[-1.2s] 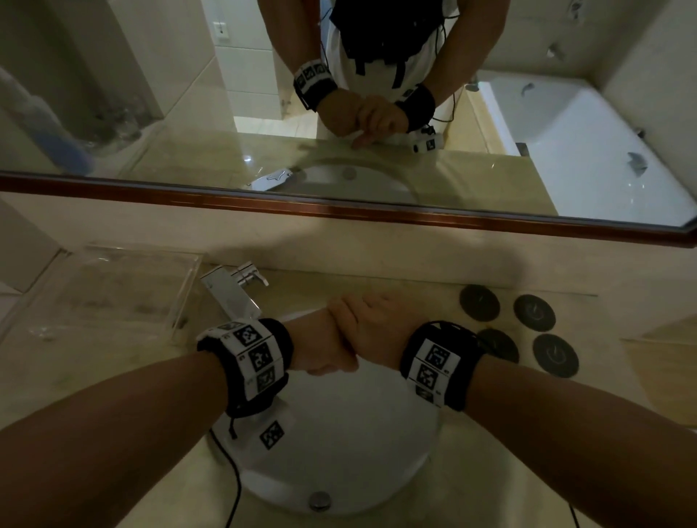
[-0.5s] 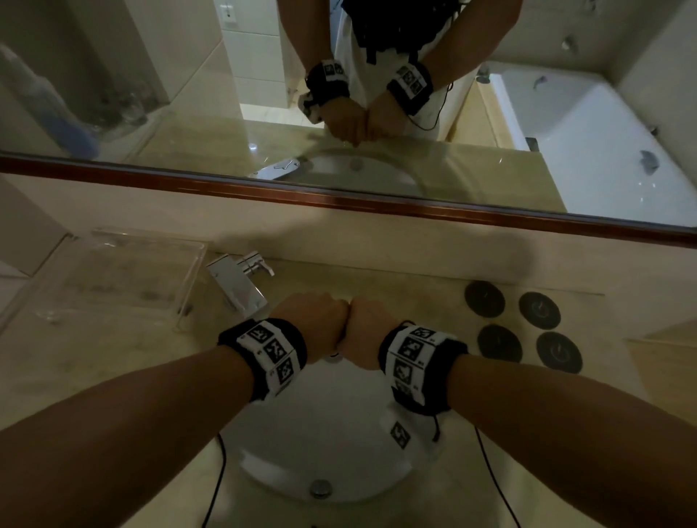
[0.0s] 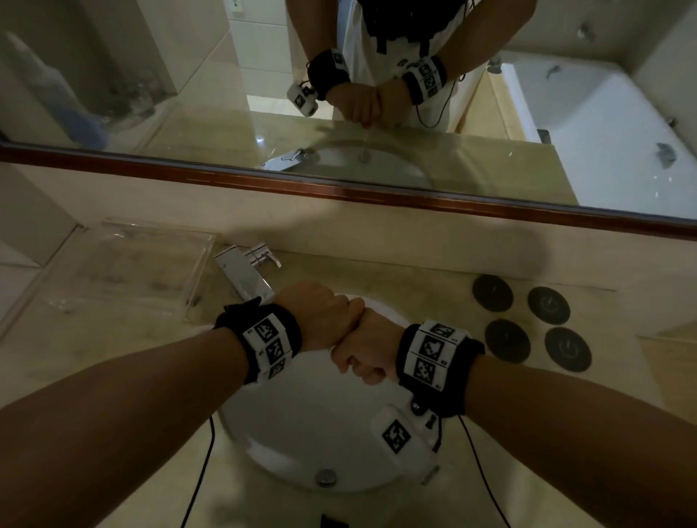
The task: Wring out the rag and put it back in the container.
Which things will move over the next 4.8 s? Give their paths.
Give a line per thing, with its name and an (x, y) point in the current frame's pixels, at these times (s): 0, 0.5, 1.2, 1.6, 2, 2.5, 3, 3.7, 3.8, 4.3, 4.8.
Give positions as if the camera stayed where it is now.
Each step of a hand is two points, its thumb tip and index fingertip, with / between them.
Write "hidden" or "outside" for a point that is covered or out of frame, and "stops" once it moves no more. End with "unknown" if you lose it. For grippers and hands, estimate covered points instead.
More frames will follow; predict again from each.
pink and grey rag: (351, 355) (347, 362) (340, 289) (325, 303) (332, 318) (320, 351) (235, 315) (112, 266) (112, 252) (149, 269) (120, 216)
left hand: (355, 316)/(344, 309) (348, 328)/(342, 317) (320, 281)/(333, 286) (316, 270)/(323, 283) (326, 315)/(320, 287) (310, 345)/(307, 314) (202, 298)/(195, 317) (92, 249)/(99, 257) (93, 238)/(96, 245) (126, 278)/(140, 276) (103, 209)/(115, 202)
right hand: (349, 369)/(360, 343) (338, 373)/(354, 361) (356, 299)/(357, 287) (341, 304)/(355, 288) (356, 288)/(351, 305) (332, 316)/(330, 310) (258, 292)/(278, 291) (141, 256)/(133, 257) (138, 241)/(131, 242) (164, 283)/(161, 278) (141, 208)/(145, 212)

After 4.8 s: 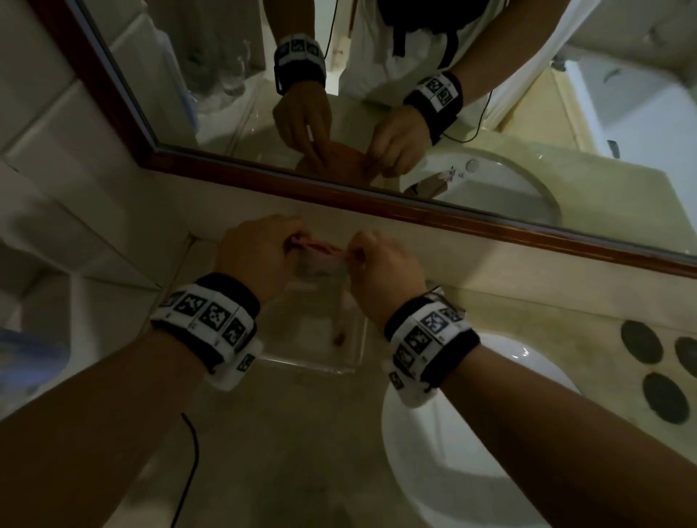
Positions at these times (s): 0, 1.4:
pink and grey rag: (320, 259) (316, 324)
left hand: (299, 249)/(308, 238) (318, 335)/(328, 303)
right hand: (352, 253)/(350, 255) (321, 336)/(318, 307)

